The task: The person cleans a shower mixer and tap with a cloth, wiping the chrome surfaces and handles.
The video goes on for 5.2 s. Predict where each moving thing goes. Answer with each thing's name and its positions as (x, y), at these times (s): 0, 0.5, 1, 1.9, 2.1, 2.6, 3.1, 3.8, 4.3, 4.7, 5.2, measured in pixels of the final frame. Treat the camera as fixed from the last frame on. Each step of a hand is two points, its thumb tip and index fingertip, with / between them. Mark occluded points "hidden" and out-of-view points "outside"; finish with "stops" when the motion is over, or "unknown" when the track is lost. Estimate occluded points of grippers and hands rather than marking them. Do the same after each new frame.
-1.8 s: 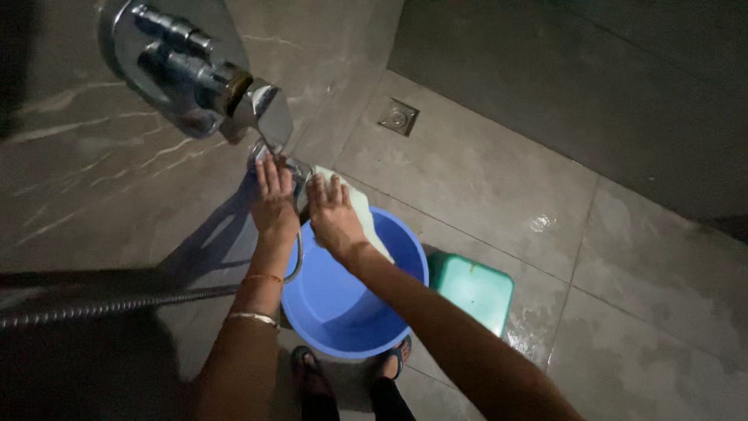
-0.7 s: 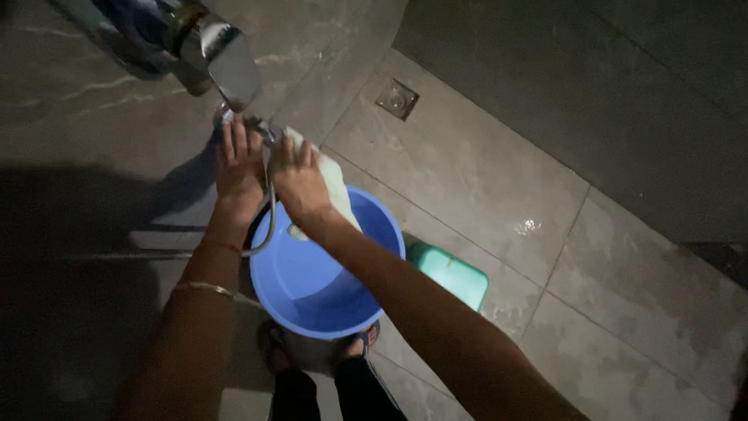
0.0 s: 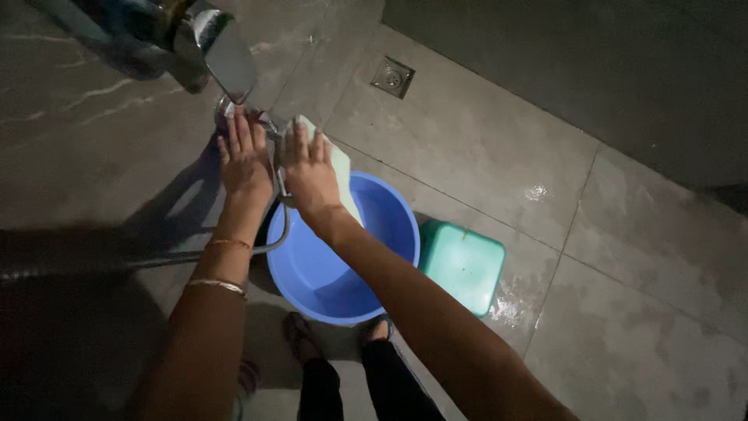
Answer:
pale green cloth: (334, 170) (304, 176) (294, 192) (301, 174) (296, 193) (301, 185) (259, 157) (276, 168) (276, 166) (272, 160) (244, 185)
left hand: (273, 154)/(253, 115) (261, 151)/(257, 114) (261, 150)/(256, 116) (262, 160)/(251, 128) (264, 181)/(257, 155) (216, 160)/(248, 151) (222, 155)/(233, 152) (240, 116)/(240, 121) (228, 126)/(228, 122) (231, 128)/(226, 104) (251, 146)/(251, 123)
right hand: (295, 171)/(287, 125) (308, 165)/(314, 125) (314, 185)/(326, 146) (277, 165)/(273, 127) (286, 172)/(271, 144) (233, 181)/(227, 154) (215, 153)/(224, 114) (229, 160)/(229, 126) (239, 144)/(236, 122) (223, 143)/(221, 115) (251, 144)/(247, 108)

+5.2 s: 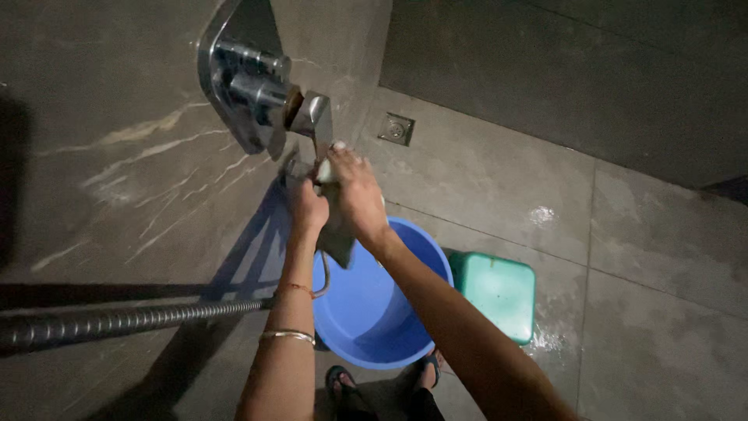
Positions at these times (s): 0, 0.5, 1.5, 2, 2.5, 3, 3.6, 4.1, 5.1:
pale green cloth: (337, 220) (351, 223) (373, 203) (386, 205) (385, 213) (389, 200) (376, 208) (366, 216) (411, 228)
left hand: (320, 190)/(317, 170) (319, 193)/(320, 167) (320, 187)/(312, 163) (321, 184)/(314, 159) (318, 184)/(322, 150) (320, 184)/(328, 148) (333, 191)/(319, 165) (349, 204)/(349, 204) (396, 195)/(395, 192)
right hand: (338, 182)/(332, 152) (358, 206)/(348, 175) (343, 195)/(347, 163) (352, 199)/(354, 170) (362, 192)/(361, 160) (351, 183)/(347, 156) (374, 215)/(362, 178) (394, 220)/(395, 207) (409, 216)/(406, 197)

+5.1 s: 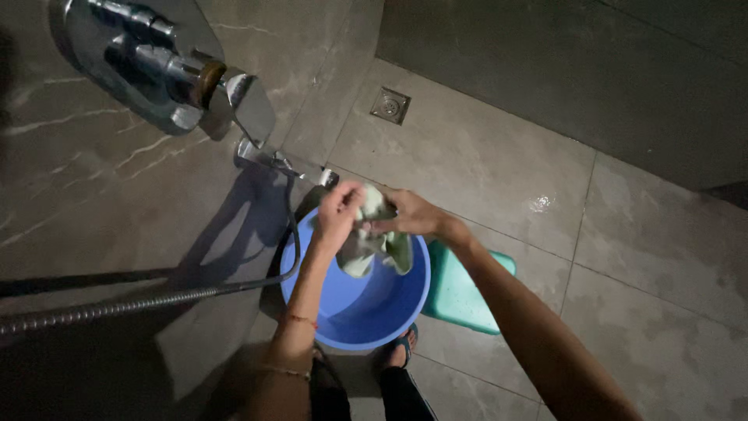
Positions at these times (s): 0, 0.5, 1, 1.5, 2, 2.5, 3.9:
pale green cloth: (374, 234) (350, 260) (359, 203) (334, 236) (355, 214) (343, 240) (348, 215)
left hand: (362, 196)/(363, 191) (312, 220)/(314, 213) (279, 193)/(277, 156) (283, 190)/(276, 156) (286, 181)/(277, 144) (283, 191)/(279, 151) (278, 192)/(282, 153)
right hand: (369, 225)/(370, 201) (302, 178)/(317, 147) (310, 207)/(309, 177) (300, 206)/(312, 168) (300, 201)/(307, 171) (304, 213)/(305, 180) (313, 200)/(313, 166)

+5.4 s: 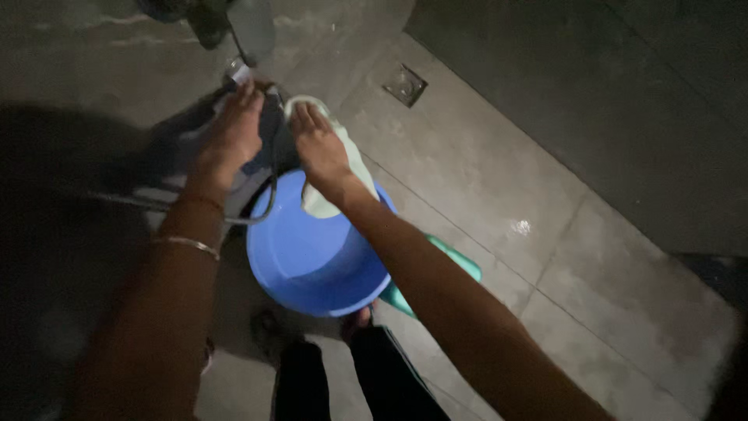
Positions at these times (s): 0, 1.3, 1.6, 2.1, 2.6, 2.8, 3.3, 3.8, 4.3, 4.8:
pale green cloth: (340, 161) (254, 174) (265, 128) (291, 148) (284, 131) (277, 136) (283, 147) (283, 142) (287, 140) (295, 144)
left hand: (249, 129)/(257, 86) (214, 100)/(227, 92) (207, 89)/(219, 92) (255, 94)/(253, 61) (245, 89)/(249, 55) (216, 64)/(217, 30) (180, 19)/outside (157, 5)/outside outside outside
right hand: (316, 146)/(294, 109) (233, 108)/(226, 65) (224, 109)/(239, 76) (238, 103)/(245, 74) (239, 85)/(251, 54) (225, 100)/(232, 64) (241, 108)/(251, 78) (239, 101)/(254, 72) (243, 93)/(259, 61) (269, 135)/(266, 102)

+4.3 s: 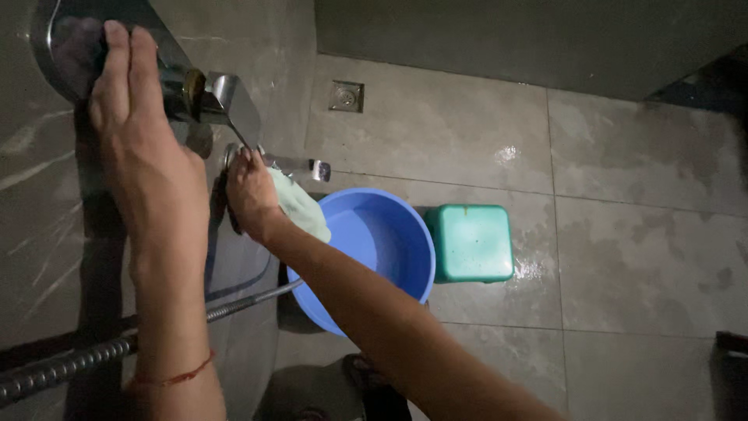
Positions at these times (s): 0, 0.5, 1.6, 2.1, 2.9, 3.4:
pale green cloth: (296, 205) (305, 203) (324, 201) (347, 234) (330, 193) (361, 189)
left hand: (155, 128)/(143, 44) (155, 135)/(132, 49) (266, 214)/(256, 174) (265, 213)/(255, 178) (311, 209)/(305, 171) (316, 209)/(308, 166)
right hand: (239, 191)/(236, 158) (281, 209)/(262, 185) (293, 207)/(290, 172) (339, 208)/(336, 188) (299, 160)/(290, 174) (308, 170)/(306, 167)

